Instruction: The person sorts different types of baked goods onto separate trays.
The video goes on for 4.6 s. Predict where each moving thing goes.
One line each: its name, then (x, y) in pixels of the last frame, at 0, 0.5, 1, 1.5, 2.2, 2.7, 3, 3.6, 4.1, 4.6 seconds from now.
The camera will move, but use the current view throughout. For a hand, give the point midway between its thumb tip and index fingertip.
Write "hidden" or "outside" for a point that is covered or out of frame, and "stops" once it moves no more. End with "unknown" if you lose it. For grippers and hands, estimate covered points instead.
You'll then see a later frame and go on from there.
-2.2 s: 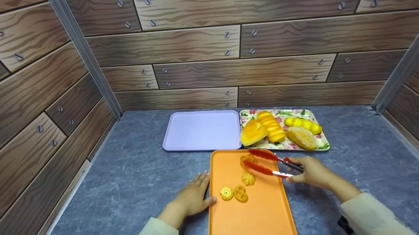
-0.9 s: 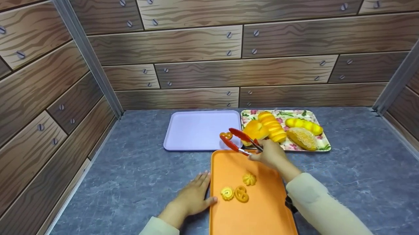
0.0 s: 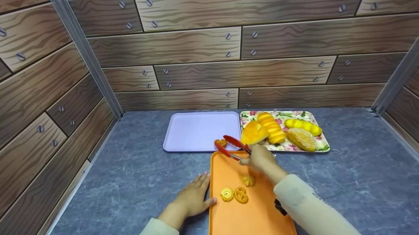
red-tipped metal tongs: (236, 151) (237, 149) (242, 147) (255, 163) (271, 179) (273, 186) (274, 186) (273, 186) (272, 185) (267, 178)
ridged star-shaped cookie: (249, 180) (249, 180) (249, 180) (249, 180) (249, 180) (249, 180) (249, 180) (249, 179) (249, 178) (244, 171)
right hand: (248, 161) (249, 160) (256, 156) (266, 169) (283, 184) (287, 193) (287, 192) (286, 194) (285, 194) (280, 185)

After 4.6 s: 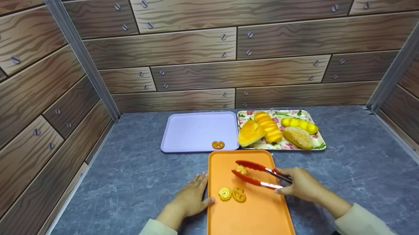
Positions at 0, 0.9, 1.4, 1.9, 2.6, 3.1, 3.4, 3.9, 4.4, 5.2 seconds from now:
red-tipped metal tongs: (264, 177) (239, 147) (236, 141) (235, 141) (233, 141) (232, 140) (232, 140) (233, 140) (237, 154) (260, 187)
ridged star-shaped cookie: (241, 170) (221, 140) (222, 134) (222, 133) (222, 135) stops
right hand: (277, 183) (251, 157) (247, 153) (244, 149) (241, 150) (241, 150) (241, 148) (245, 145) (249, 160) (273, 187)

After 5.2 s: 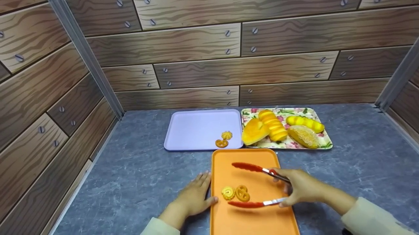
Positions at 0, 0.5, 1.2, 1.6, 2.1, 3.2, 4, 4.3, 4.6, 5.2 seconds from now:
red-tipped metal tongs: (264, 187) (273, 194) (273, 195) (267, 184) (248, 167) (227, 146) (225, 147) (225, 146) (225, 146) (232, 155)
golden pretzel cookie: (242, 193) (242, 193) (243, 194) (236, 182) (220, 163) (209, 137) (210, 139) stops
right hand: (277, 187) (287, 197) (288, 198) (282, 189) (262, 175) (238, 157) (236, 154) (236, 155) (237, 151) (244, 159)

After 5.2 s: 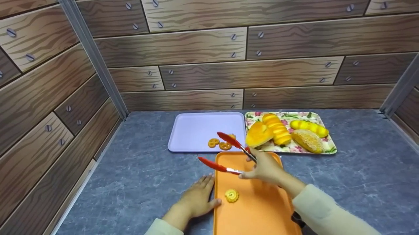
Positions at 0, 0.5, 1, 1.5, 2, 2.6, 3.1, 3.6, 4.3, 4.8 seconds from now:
red-tipped metal tongs: (236, 158) (247, 174) (256, 194) (261, 200) (261, 198) (261, 197) (253, 180) (242, 160) (236, 144) (234, 141)
round yellow swirl cookie: (231, 195) (231, 195) (231, 195) (231, 195) (232, 195) (230, 194) (224, 175) (216, 153) (217, 135) (219, 131)
right hand: (248, 162) (261, 176) (270, 198) (276, 205) (275, 203) (274, 201) (267, 187) (255, 170) (246, 154) (244, 148)

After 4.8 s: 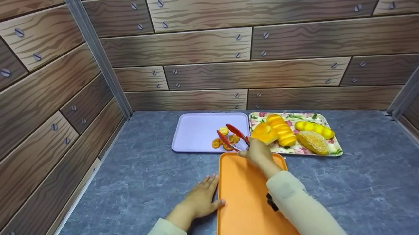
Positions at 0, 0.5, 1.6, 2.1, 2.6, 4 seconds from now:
red-tipped metal tongs: (238, 142) (236, 143) (237, 142) (236, 145) (250, 150) (330, 189)
right hand: (248, 149) (245, 150) (247, 147) (248, 150) (262, 157) (338, 198)

